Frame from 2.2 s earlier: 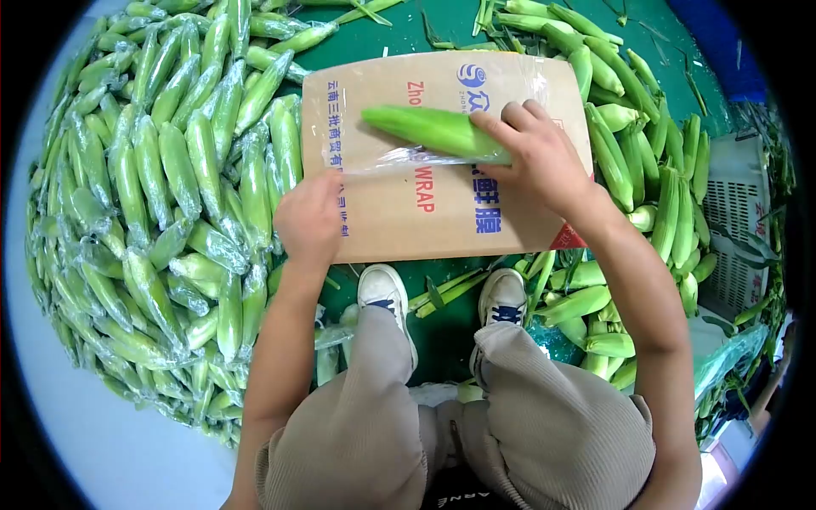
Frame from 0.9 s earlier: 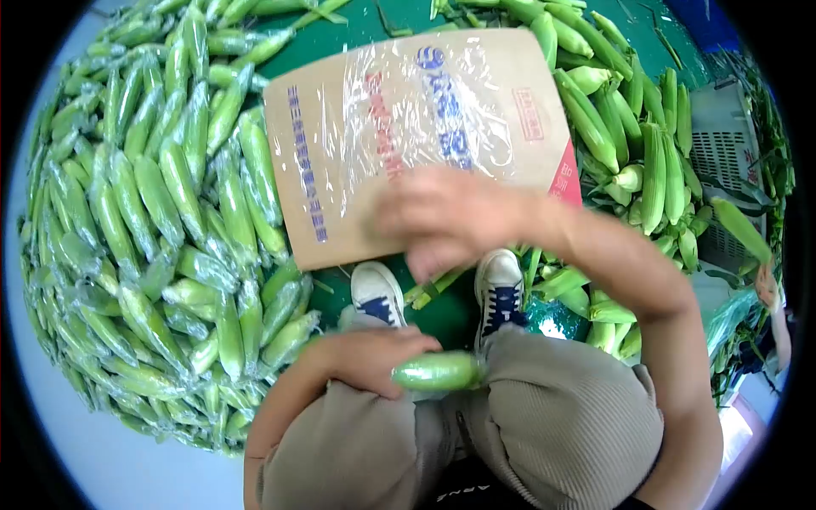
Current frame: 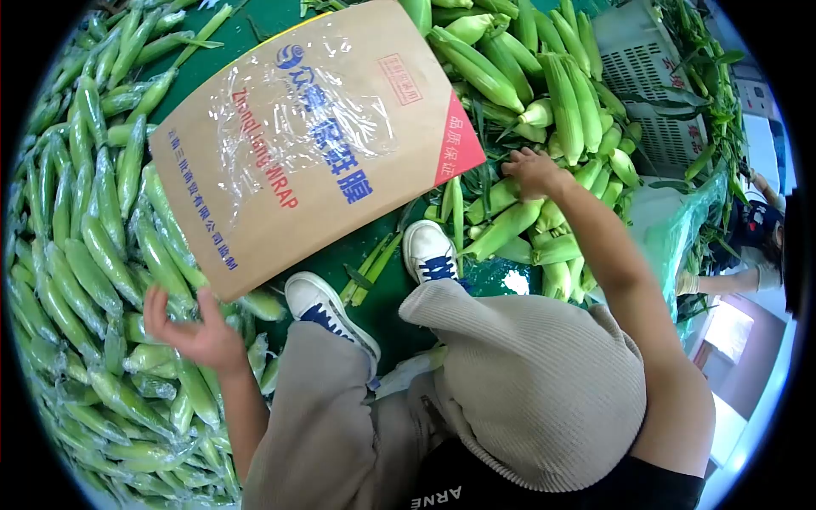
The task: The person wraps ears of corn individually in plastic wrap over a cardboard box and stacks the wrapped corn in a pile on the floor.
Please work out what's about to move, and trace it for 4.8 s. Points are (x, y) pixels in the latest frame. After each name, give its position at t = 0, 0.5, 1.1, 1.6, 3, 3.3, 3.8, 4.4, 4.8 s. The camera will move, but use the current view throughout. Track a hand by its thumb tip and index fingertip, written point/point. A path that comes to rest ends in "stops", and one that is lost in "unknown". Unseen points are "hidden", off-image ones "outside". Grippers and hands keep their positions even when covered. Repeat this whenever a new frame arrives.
green ear of corn: (497, 199) (510, 165) (452, 123) (266, 93) (251, 172) (230, 125) (336, 232) (286, 331) (271, 336)
left hand: (196, 293)/(159, 291) (263, 221)/(244, 181) (250, 221)/(210, 191) (238, 161)/(232, 100) (243, 123)/(216, 91) (243, 148)/(246, 92) (306, 285)/(312, 231) (220, 332)/(214, 313) (203, 312)/(192, 306)
right hand: (526, 195)/(508, 172) (537, 185)/(519, 155) (538, 149)/(482, 84) (394, 147)/(354, 102) (294, 173)/(265, 110) (266, 142)/(259, 97) (265, 176)/(230, 154) (353, 358)/(339, 329) (562, 142)/(553, 125)

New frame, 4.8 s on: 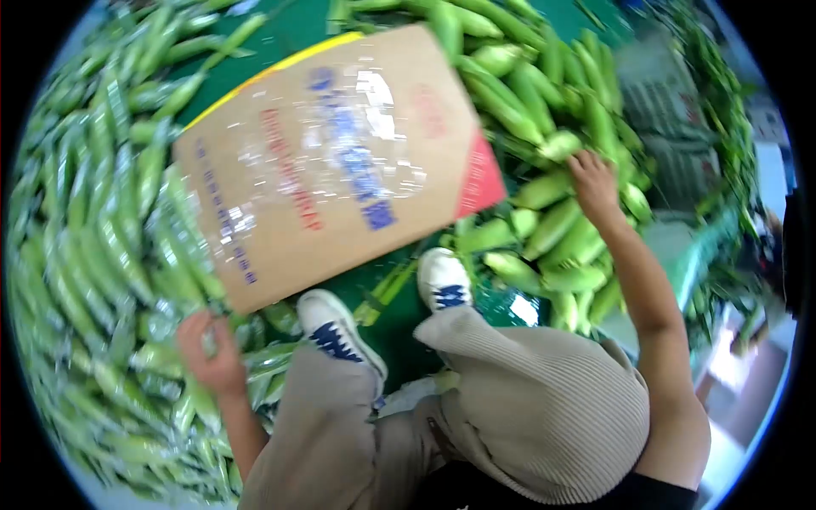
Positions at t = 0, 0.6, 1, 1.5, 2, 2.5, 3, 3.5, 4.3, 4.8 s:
green ear of corn: (286, 351) (266, 355) (266, 355) (266, 355) (266, 355) (266, 355) (266, 355) hidden hidden hidden
green ear of corn: hidden (291, 140) (310, 141) (274, 169) (310, 254) (273, 152) (358, 254) (365, 352) (252, 318) (252, 318)
green ear of corn: hidden hidden hidden hidden hidden hidden hidden hidden (588, 141) (292, 139)
left hand: (218, 321)/(208, 315) (280, 175)/(268, 113) (279, 186)/(283, 125) (249, 214)/(209, 175) (252, 289)/(242, 271) (261, 176)/(263, 127) (318, 302)/(326, 253) (328, 383)/(330, 332) (272, 254)/(262, 225) (274, 188)/(263, 128)
right hand: (579, 178)/(571, 161) (343, 153)/(320, 106) (421, 176)/(409, 163) (324, 166)/(321, 123) (364, 256)/(350, 211) (293, 170)/(287, 123) (287, 203)/(255, 181) (418, 365)/(402, 341) (565, 179)/(583, 141) (418, 205)/(382, 156)

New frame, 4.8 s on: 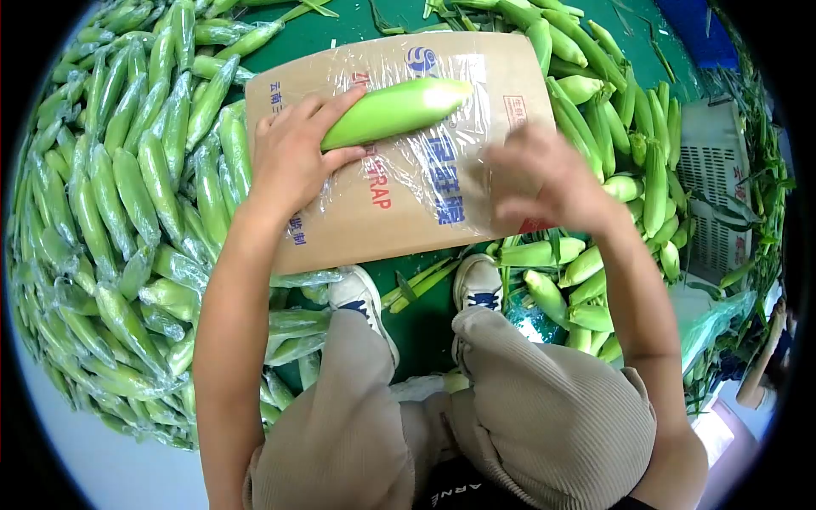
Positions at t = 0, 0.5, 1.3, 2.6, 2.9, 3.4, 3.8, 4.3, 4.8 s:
green ear of corn: (393, 111) (384, 133) (396, 231) (405, 363) (357, 326) (303, 308) stops
green ear of corn: hidden hidden hidden (580, 229) (580, 229) (574, 227) (419, 133) (407, 142) (368, 132)
left hand: (352, 155)/(357, 91) (360, 169)/(365, 100) (368, 188)/(365, 141) (367, 394)/(395, 334) (301, 303)/(291, 279) (310, 239)/(308, 219) (388, 182)/(397, 119) (370, 179)/(382, 115) (326, 223)/(297, 179)
right hand: (495, 211)/(476, 155) (439, 143)/(440, 91) (416, 221)/(413, 148) (420, 351)/(395, 302) (407, 365)/(389, 322) (603, 246)/(604, 215) (489, 176)/(482, 117) (496, 202)/(490, 183) (426, 157)/(407, 101)

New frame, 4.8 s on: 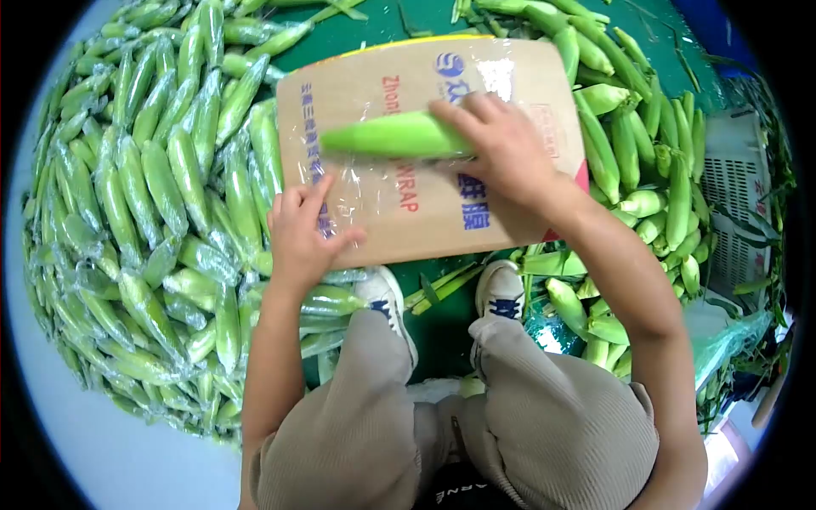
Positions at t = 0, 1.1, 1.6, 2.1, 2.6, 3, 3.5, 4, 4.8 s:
green ear of corn: (398, 136) (456, 207) (395, 352) (288, 341) (235, 314) stops
green ear of corn: hidden hidden hidden hidden (589, 302) (417, 118) (428, 145) (404, 182) (438, 150)
left hand: (354, 223)/(327, 179) (413, 226)/(426, 188) (362, 377)/(377, 314) (214, 308)/(218, 307) (355, 221)/(359, 194) (377, 164)/(391, 107) (391, 182)/(409, 125) (280, 212)/(282, 192) (397, 181)/(407, 123)
right hand: (454, 162)/(436, 107) (394, 141)/(368, 108) (432, 375)/(409, 325) (488, 324)/(480, 305) (615, 310)/(625, 260) (469, 168)/(467, 97) (497, 147)/(498, 116) (467, 210)/(453, 156) (397, 115)/(371, 86)

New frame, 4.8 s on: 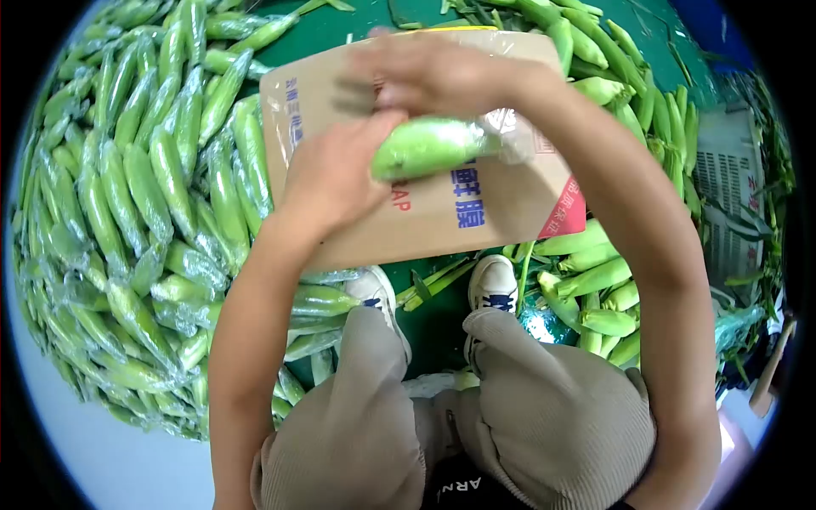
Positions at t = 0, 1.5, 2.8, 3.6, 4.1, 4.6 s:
green ear of corn: hidden (580, 217) (395, 110) (391, 109) (432, 167) (427, 347)
left hand: (388, 180)/(399, 118) (354, 222)/(354, 186) (317, 182)/(305, 161) (390, 140)/(376, 72) (394, 204)/(406, 144) (386, 398)/(421, 336)
right hand: (388, 110)/(360, 80) (600, 246)/(612, 194) (455, 139)/(436, 87) (393, 103)/(401, 67) (391, 121)/(355, 76) (428, 309)/(388, 233)

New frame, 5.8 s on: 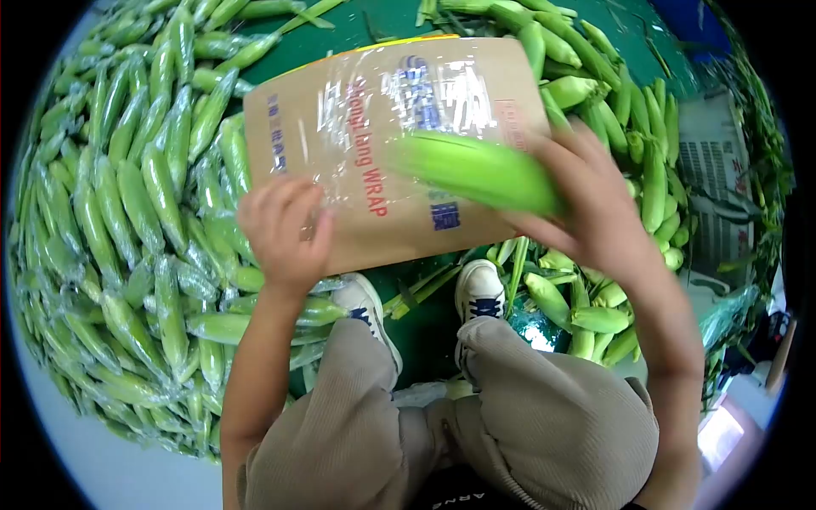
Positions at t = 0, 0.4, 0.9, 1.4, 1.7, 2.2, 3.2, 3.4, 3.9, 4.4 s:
green ear of corn: (482, 172) (398, 128) (375, 126) (391, 158) (392, 147) (359, 149) (383, 362) (339, 335) hidden hidden
green ear of corn: hidden hidden hidden hidden hidden hidden hidden (554, 307) (537, 266) (389, 86)
left hand: (333, 213)/(319, 175) (354, 164)/(358, 107) (345, 168)/(327, 111) (296, 228)/(281, 206) (290, 205)/(289, 196) (359, 105)/(327, 56) (355, 400)/(367, 325) (286, 340)/(272, 287) (241, 265)/(223, 240) (361, 141)/(364, 87)
right hand: (517, 217)/(522, 157) (491, 190)/(475, 142) (436, 137)/(431, 83) (456, 181)/(442, 131) (458, 182)/(443, 131) (409, 125)/(394, 78) (425, 371)/(400, 320) (396, 378)/(378, 347) (550, 293)/(565, 268) (427, 114)/(425, 66)

